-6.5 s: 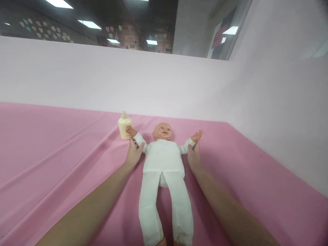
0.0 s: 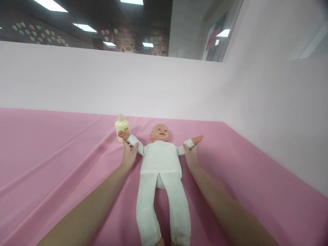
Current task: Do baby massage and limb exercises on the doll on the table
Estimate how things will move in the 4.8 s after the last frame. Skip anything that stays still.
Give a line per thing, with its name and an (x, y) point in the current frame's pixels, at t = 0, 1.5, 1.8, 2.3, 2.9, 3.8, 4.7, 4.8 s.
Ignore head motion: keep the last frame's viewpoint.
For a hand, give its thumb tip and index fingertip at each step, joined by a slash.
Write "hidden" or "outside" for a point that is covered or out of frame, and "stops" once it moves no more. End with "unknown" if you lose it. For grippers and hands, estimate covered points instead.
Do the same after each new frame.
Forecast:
left hand: (139, 142)/(130, 134) (143, 151)/(151, 142) (144, 151)/(151, 142) (145, 151)/(151, 141) (145, 152)/(153, 142) (145, 152)/(153, 142) (143, 146)/(135, 134) (142, 145)/(133, 135)

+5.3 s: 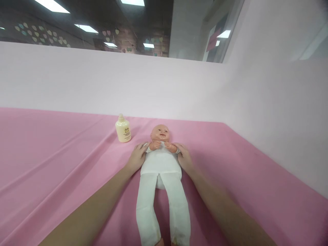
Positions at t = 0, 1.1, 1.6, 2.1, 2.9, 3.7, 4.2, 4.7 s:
right hand: (180, 154)/(172, 145) (180, 152)/(175, 142) (186, 147)/(190, 140) (180, 152)/(174, 143) (179, 148)/(189, 139) (178, 149)/(178, 142) (178, 149)/(177, 143) (181, 149)/(182, 140)

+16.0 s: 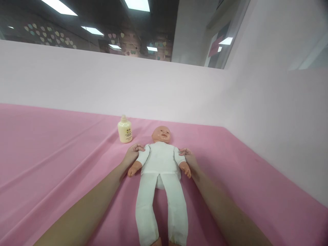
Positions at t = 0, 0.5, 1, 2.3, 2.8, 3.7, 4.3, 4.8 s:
left hand: (143, 153)/(143, 147) (146, 150)/(147, 144) (145, 149)/(144, 149) (147, 150)/(148, 145) (147, 150)/(141, 139) (146, 151)/(146, 147) (145, 148)/(144, 144) (145, 148)/(143, 145)
right hand: (179, 155)/(181, 153) (179, 151)/(179, 146) (180, 149)/(182, 146) (180, 150)/(178, 145) (180, 151)/(180, 147) (180, 154)/(181, 151) (180, 152)/(182, 147) (180, 150)/(183, 149)

